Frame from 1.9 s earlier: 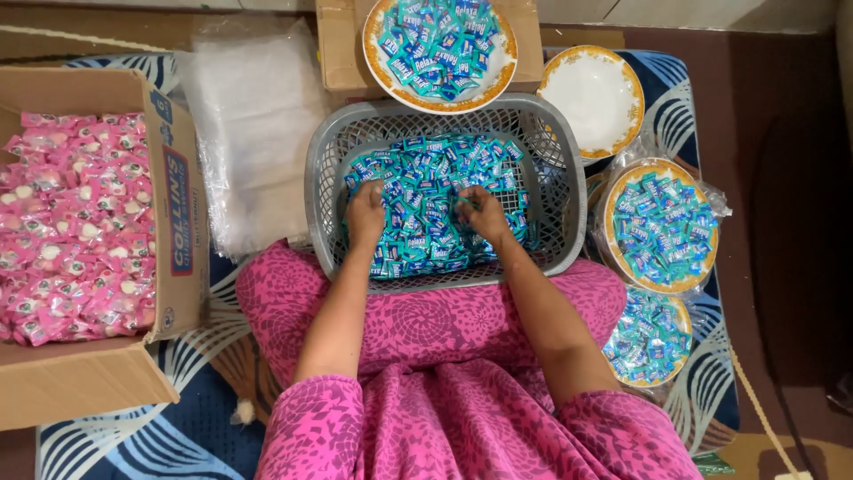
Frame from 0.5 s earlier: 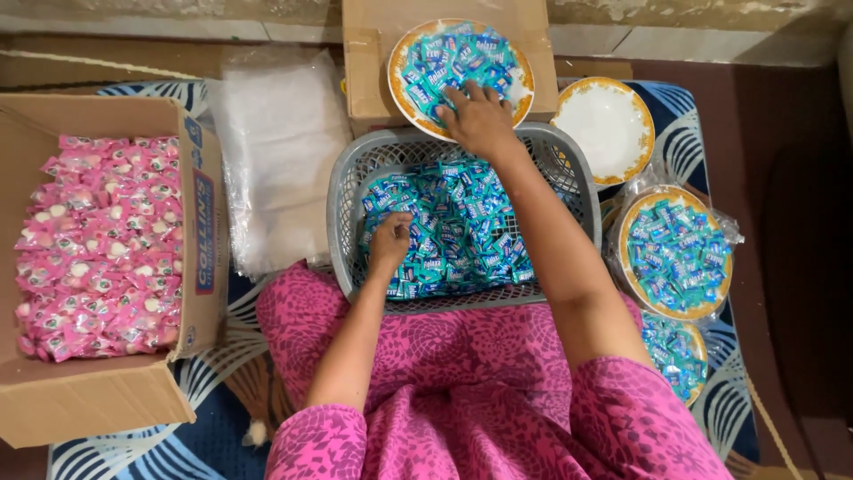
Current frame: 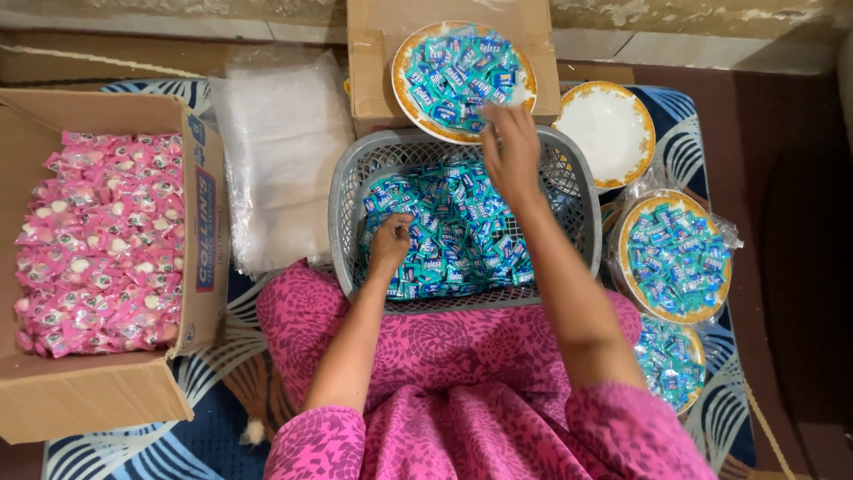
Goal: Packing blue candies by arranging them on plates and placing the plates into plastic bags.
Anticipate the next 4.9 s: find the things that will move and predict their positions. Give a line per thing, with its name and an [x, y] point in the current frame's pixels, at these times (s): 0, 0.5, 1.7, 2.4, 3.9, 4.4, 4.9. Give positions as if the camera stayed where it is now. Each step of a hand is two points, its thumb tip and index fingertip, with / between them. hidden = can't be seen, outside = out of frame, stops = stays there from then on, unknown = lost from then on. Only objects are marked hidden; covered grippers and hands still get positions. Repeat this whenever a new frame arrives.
left hand: [403, 230]/[412, 219] [416, 244]/[422, 222] [401, 200]/[393, 188] [399, 227]/[399, 207] [400, 213]/[403, 201] [406, 155]/[402, 149] [416, 252]/[418, 245]
right hand: [490, 125]/[478, 112] [466, 252]/[461, 222] [511, 200]/[506, 191] [473, 232]/[476, 216] [489, 207]/[490, 200] [502, 176]/[499, 181] [467, 261]/[465, 249]

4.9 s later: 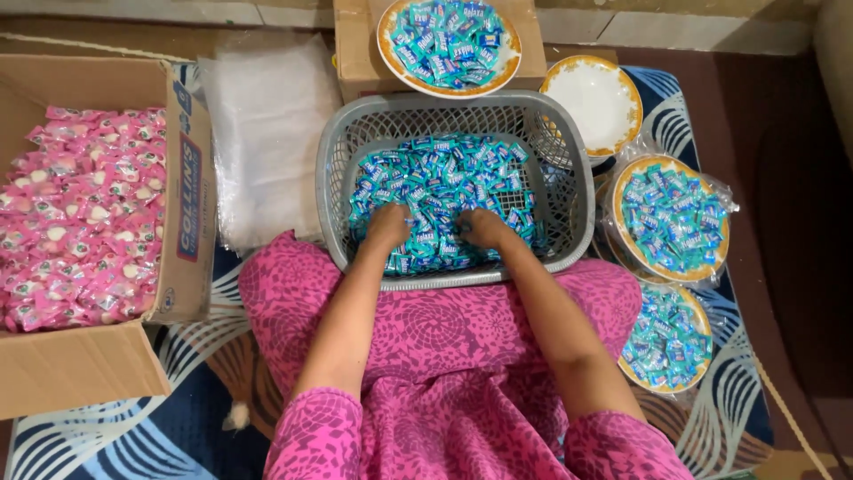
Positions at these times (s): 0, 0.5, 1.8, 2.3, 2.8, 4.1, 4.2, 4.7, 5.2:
handful of blue candies: [405, 221] [382, 189] hidden hidden hidden hidden hidden hidden hidden
handful of blue candies: [465, 224] [478, 192] hidden hidden hidden hidden hidden hidden hidden
handful of blue candies: hidden hidden hidden [403, 215] [395, 186] hidden hidden hidden hidden
handful of blue candies: hidden hidden hidden [473, 214] [484, 188] hidden hidden hidden hidden
left hand: [407, 226]/[409, 220] [368, 176]/[383, 177] [393, 210]/[395, 197] [401, 215]/[404, 218] [394, 185]/[386, 175] [385, 147]/[385, 138] [391, 194]/[390, 179] [398, 216]/[407, 214] [410, 218]/[412, 210]
right hand: [460, 235]/[457, 224] [492, 174]/[479, 178] [472, 221]/[469, 203] [464, 220]/[462, 208] [496, 179]/[481, 167] [497, 156]/[489, 154] [482, 196]/[479, 186] [462, 208]/[458, 200] [474, 187]/[468, 173]

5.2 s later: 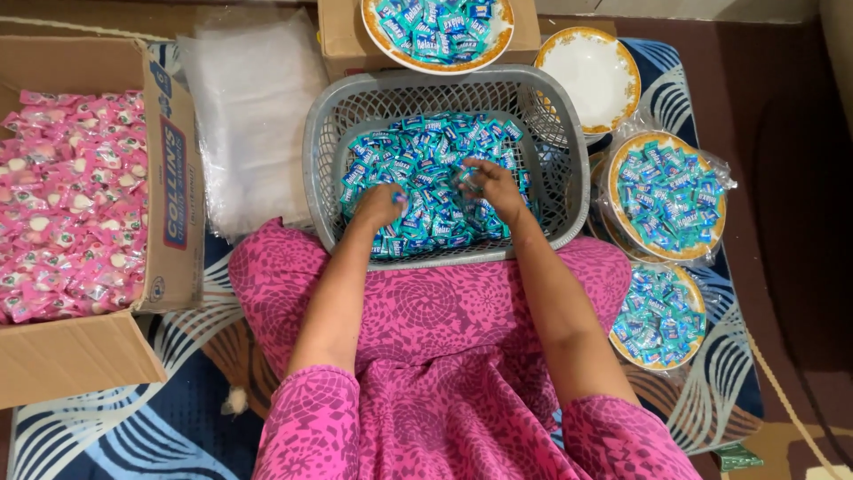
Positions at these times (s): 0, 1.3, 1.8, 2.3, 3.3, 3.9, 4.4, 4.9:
handful of blue candies: [399, 199] [413, 48] hidden hidden hidden hidden hidden hidden
handful of blue candies: [468, 179] [493, 47] hidden hidden hidden hidden hidden hidden
handful of blue candies: hidden hidden hidden [395, 193] [392, 153] [416, 56] hidden hidden
handful of blue candies: hidden hidden hidden [460, 196] [478, 149] [501, 40] hidden hidden
left hand: [404, 208]/[406, 200] [414, 39]/[421, 30] [383, 149]/[378, 139] [397, 201]/[398, 186] [377, 145]/[391, 152] [415, 66]/[421, 47] [396, 170]/[395, 161] [405, 198]/[411, 189]
right hand: [469, 176]/[463, 160] [540, 13]/[508, 14] [482, 159]/[481, 153] [457, 204]/[452, 189] [524, 132]/[488, 135] [494, 49]/[490, 26] [463, 189]/[457, 173] [446, 198]/[442, 186]

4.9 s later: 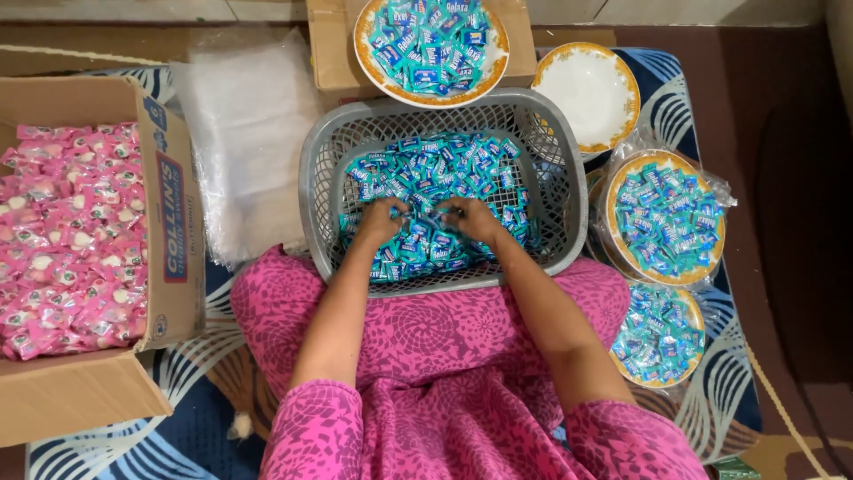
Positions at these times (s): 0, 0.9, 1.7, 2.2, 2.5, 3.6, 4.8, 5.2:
handful of blue candies: [397, 212] [393, 184] hidden hidden hidden hidden hidden hidden
handful of blue candies: [449, 213] [463, 184] hidden hidden hidden hidden hidden hidden
handful of blue candies: hidden hidden hidden hidden [395, 212] [372, 165] hidden hidden
handful of blue candies: hidden hidden hidden hidden [450, 216] [491, 135] hidden hidden
handful of blue candies: hidden hidden hidden hidden hidden hidden [390, 222] [376, 204]
handful of blue candies: hidden hidden hidden hidden hidden hidden [458, 225] [466, 203]
left hand: [401, 219]/[407, 209] [368, 170]/[383, 166] [386, 95]/[390, 84] [387, 210]/[394, 184] [390, 220]/[403, 202] [371, 162]/[373, 141] [395, 224]/[394, 210] [380, 210]/[383, 189]
right hand: [442, 219]/[438, 206] [488, 165]/[468, 158] [494, 100]/[488, 83] [453, 216]/[449, 188] [445, 223]/[439, 204] [501, 132]/[499, 120] [455, 226]/[448, 215] [457, 196]/[458, 194]

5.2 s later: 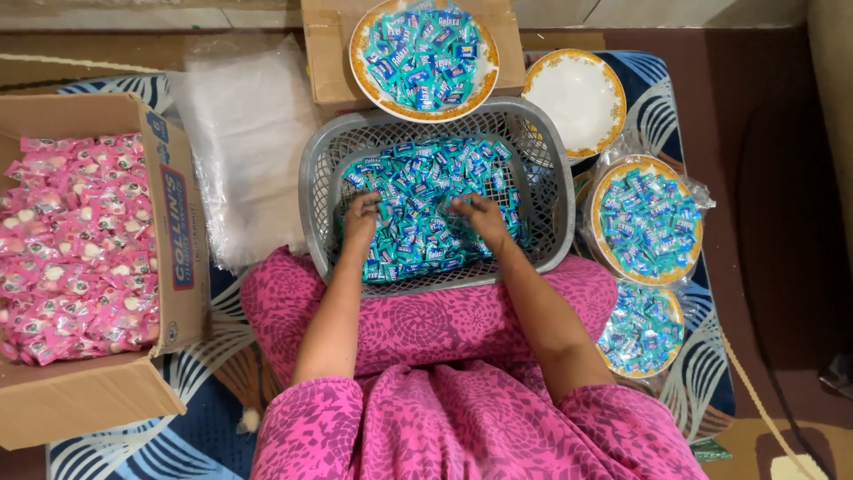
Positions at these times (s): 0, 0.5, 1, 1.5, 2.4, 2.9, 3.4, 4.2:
handful of blue candies: [373, 208] [381, 201] [384, 184] [393, 110] hidden hidden hidden hidden
handful of blue candies: [460, 207] [471, 187] [470, 185] [452, 89] hidden hidden hidden hidden
handful of blue candies: hidden hidden hidden hidden hidden hidden [455, 207] [466, 190]
left hand: [377, 214]/[379, 194] [344, 183]/[363, 173] [387, 196]/[374, 159] [375, 126]/[386, 105] [370, 208]/[377, 195] [383, 217]/[385, 196] [387, 206]/[383, 203] [376, 196]/[373, 182]
right hand: [452, 201]/[453, 198] [519, 171]/[472, 170] [480, 182]/[473, 170] [452, 91]/[438, 72] [419, 89]/[416, 79] [455, 223]/[460, 196] [457, 202]/[453, 202] [484, 180]/[464, 174]

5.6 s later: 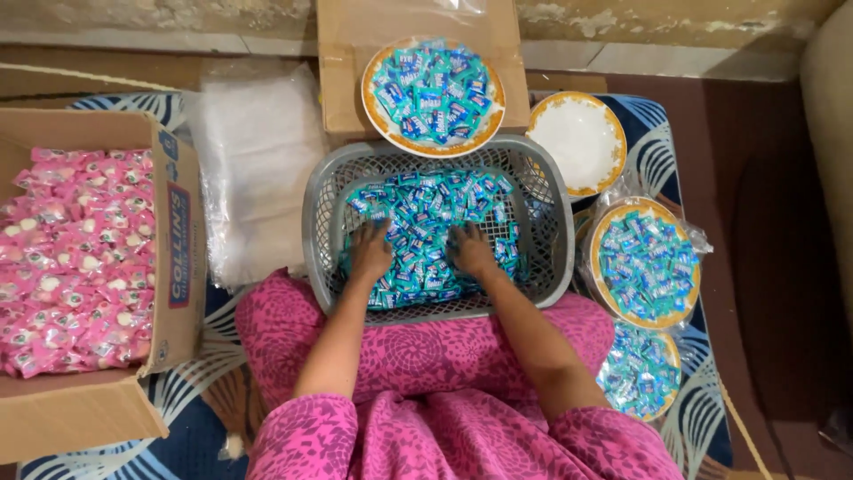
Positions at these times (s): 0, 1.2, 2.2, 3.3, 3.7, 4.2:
left hand: [387, 243]/[389, 220] [370, 225]/[367, 215] [386, 207]/[386, 186] [387, 230]/[384, 223] [380, 231]/[379, 212] [369, 217]/[382, 212]
right hand: [452, 248]/[450, 227] [475, 217]/[469, 213] [452, 205]/[458, 191] [455, 226]/[452, 218] [469, 217]/[461, 207] [487, 205]/[465, 204]

